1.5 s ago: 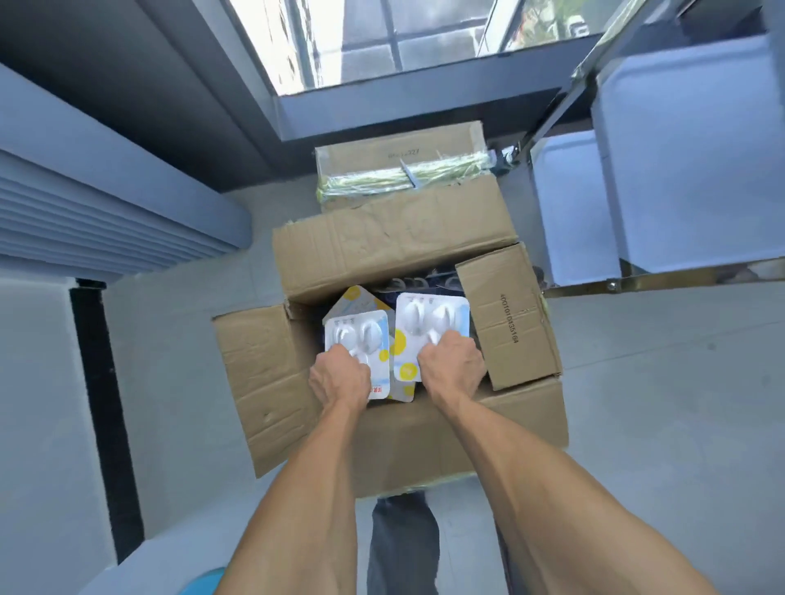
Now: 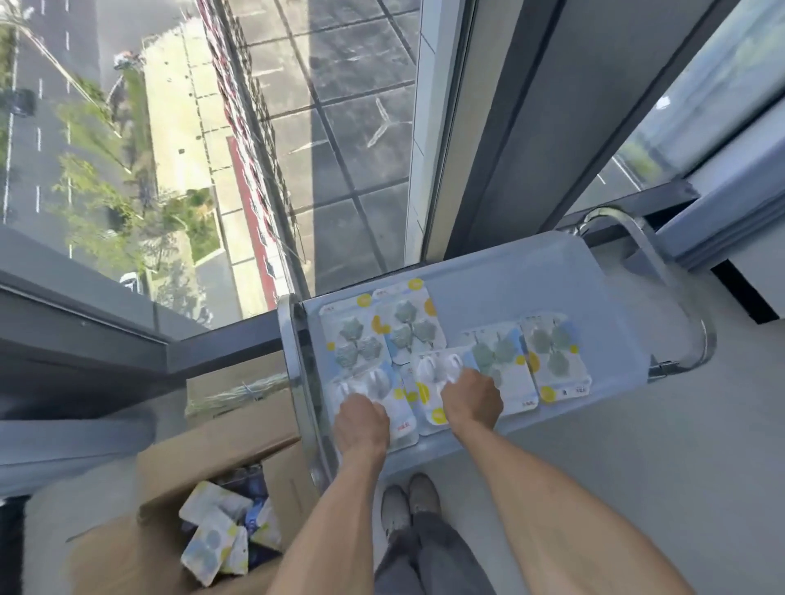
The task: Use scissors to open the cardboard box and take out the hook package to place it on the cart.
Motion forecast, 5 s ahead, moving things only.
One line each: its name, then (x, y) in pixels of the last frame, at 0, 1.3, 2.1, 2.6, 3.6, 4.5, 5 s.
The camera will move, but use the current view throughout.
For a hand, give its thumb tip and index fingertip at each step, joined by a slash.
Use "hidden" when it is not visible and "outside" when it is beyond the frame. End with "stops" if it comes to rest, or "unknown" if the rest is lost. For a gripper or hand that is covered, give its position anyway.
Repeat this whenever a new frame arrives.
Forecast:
white oval hook pack: (372, 404) (386, 413) stops
gear-shaped hook pack: (208, 546) (208, 546) (208, 546) (208, 546) (217, 539) (105, 564) (291, 444)
white three-hook pack: (267, 525) (267, 525) (267, 525) (267, 525) (277, 532) (190, 583) (421, 458)
left hand: (365, 404)/(370, 421) (391, 400)/(373, 401) (94, 547)/(97, 548) outside (199, 556)/(202, 557) outside (273, 508)/(277, 521)
right hand: (456, 387)/(460, 387) (451, 389)/(458, 371) (203, 472)/(203, 448) (225, 582)/(239, 579) (281, 527)/(289, 530) (182, 566)/(201, 553) (425, 465)/(445, 454)

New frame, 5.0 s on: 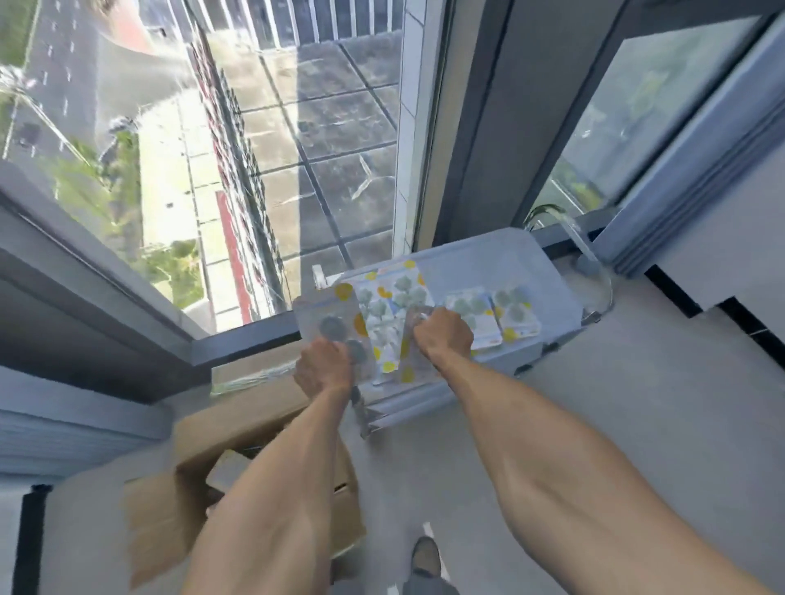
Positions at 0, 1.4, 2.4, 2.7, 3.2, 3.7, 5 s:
gear-shaped hook pack: (335, 331) (364, 314) (364, 296) stops
white three-hook pack: (420, 343) (406, 301) (402, 282) (404, 285) (404, 285) (404, 285) hidden
small white hook pack: (235, 508) (235, 508) (235, 508) (235, 508) (235, 508) (235, 508) (213, 507)
left hand: (333, 345)/(333, 360) (368, 292)/(367, 292) (366, 272)/(356, 269) (361, 300)/(351, 294) (330, 469)/(313, 461) (186, 536)/(190, 535) (219, 522)/(223, 515)
right hand: (423, 319)/(435, 323) (396, 270)/(398, 273) (407, 270)/(408, 264) (407, 294)/(412, 284) (411, 416)/(410, 408) (256, 502)/(265, 504) unknown

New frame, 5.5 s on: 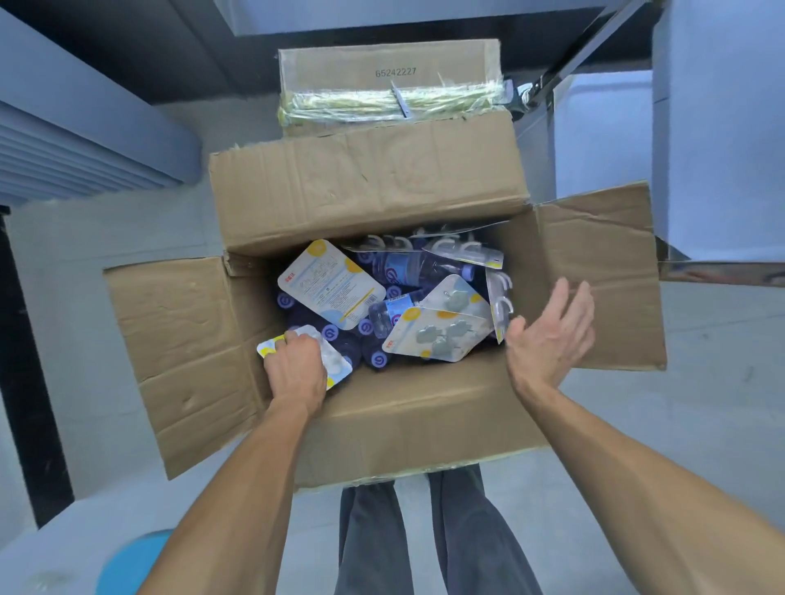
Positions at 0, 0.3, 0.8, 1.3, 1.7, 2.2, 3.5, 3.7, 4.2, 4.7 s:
small white hook pack: (307, 356) (317, 363) (338, 356) (326, 364) (347, 343) (341, 336) hidden hidden outside outside
gray-blue hook pack: (432, 332) (426, 332) (423, 329) (402, 333) (411, 314) (446, 323) hidden hidden outside outside
open cardboard box: (392, 301) (377, 307) stops
left hand: (304, 363)/(305, 354) (313, 363)/(313, 355) (313, 353)/(311, 357) (319, 377)/(304, 375) (339, 350)/(334, 347) (332, 352)/(310, 356) unknown
right hand: (527, 327)/(565, 289) (452, 339)/(456, 323) (443, 334)/(431, 331) (414, 328)/(409, 339) (421, 324)/(418, 336) (468, 312)/(469, 325) unknown

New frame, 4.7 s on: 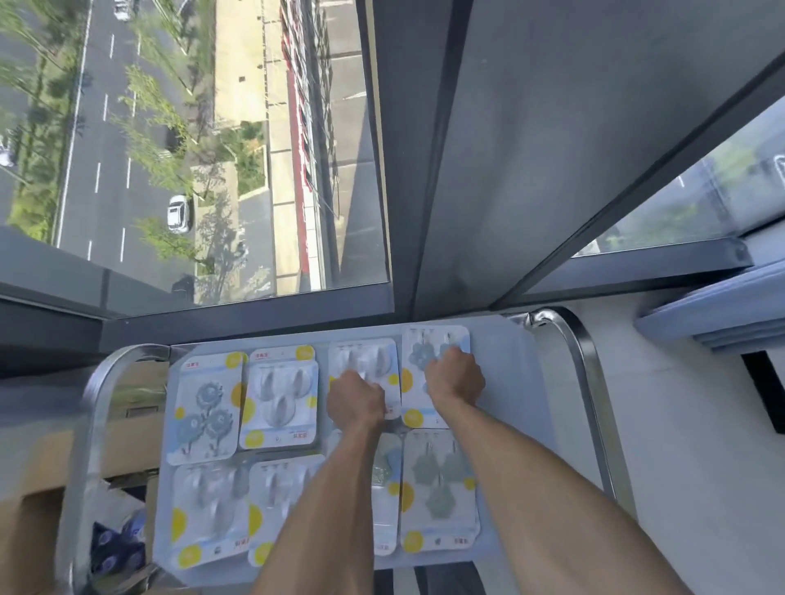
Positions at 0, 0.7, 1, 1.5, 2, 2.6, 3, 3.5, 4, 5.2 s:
blue flower hook pack: (108, 499) (108, 499) (108, 499) (108, 499) (108, 499) (110, 502) (126, 529) (145, 523) (98, 559) outside
green hexagon hook pack: (160, 529) (160, 529) (160, 529) (160, 529) (160, 529) (157, 526) (153, 538) (150, 543) (104, 534) outside
left hand: (365, 387)/(364, 396) (276, 446)/(259, 431) outside outside outside (52, 526)/(50, 516) (83, 508)/(88, 525) (111, 514)/(116, 524) (72, 556)/(62, 571) outside
right hand: (444, 360)/(446, 362) (360, 421)/(366, 406) (162, 591)/(179, 564) outside outside (154, 540)/(162, 549) (152, 533)/(154, 541) (141, 548)/(143, 549) (90, 553)/(92, 558) outside

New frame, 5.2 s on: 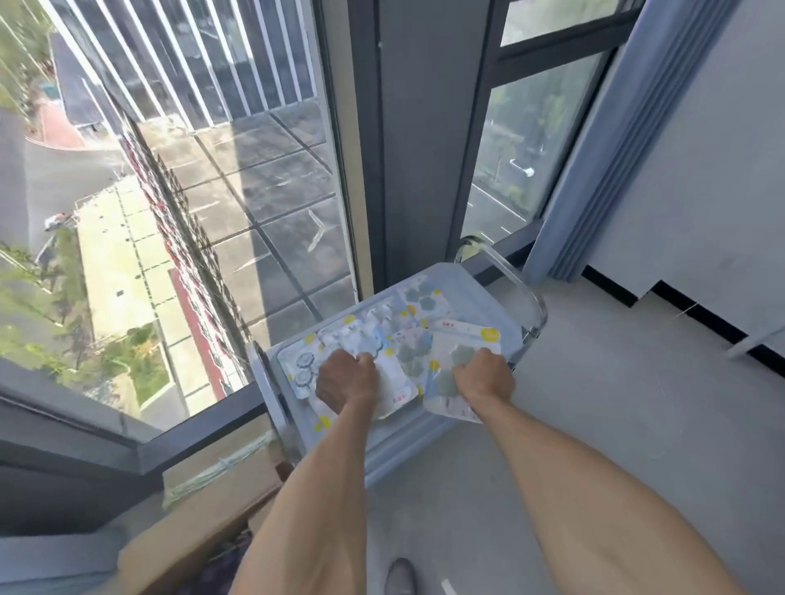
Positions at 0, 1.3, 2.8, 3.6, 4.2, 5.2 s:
blue flower hook pack: (380, 374) (385, 307) (393, 312) stops
green hexagon hook pack: (461, 369) (418, 277) (422, 295) stops
open cardboard box: (208, 546) (208, 546) (208, 546) (208, 546) (208, 546) (206, 587)
left hand: (360, 357)/(363, 375) (379, 294)/(381, 302) (338, 313)/(326, 317) outside outside outside
right hand: (466, 367)/(474, 368) (420, 275)/(425, 279) (377, 288)/(375, 284) (259, 524)/(261, 521) outside (270, 553)/(281, 522)

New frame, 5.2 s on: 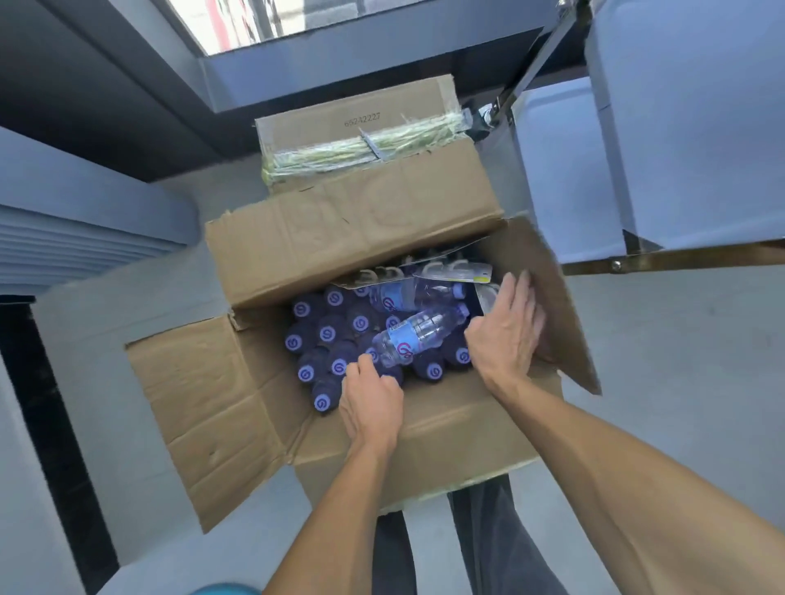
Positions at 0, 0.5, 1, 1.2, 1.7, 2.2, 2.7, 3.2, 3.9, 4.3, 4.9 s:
blue flower hook pack: hidden hidden (459, 250) (453, 255) (439, 303) (414, 310) (318, 354) hidden hidden hidden outside
white curved hook pack: (487, 298) (492, 311) (461, 333) (463, 333) (452, 349) (450, 345) (421, 359) hidden hidden hidden outside
left hand: (379, 376)/(370, 363) (391, 298)/(386, 291) (439, 268)/(443, 256) (437, 275)/(436, 261) (444, 300)/(432, 297) (393, 319)/(398, 320) (308, 360)/(301, 367) unknown
right hand: (489, 324)/(512, 282) (493, 300)/(500, 297) (474, 317)/(483, 322) (477, 318)/(483, 318) (472, 320)/(477, 319) (464, 345)/(468, 340) (431, 365)/(439, 367) unknown

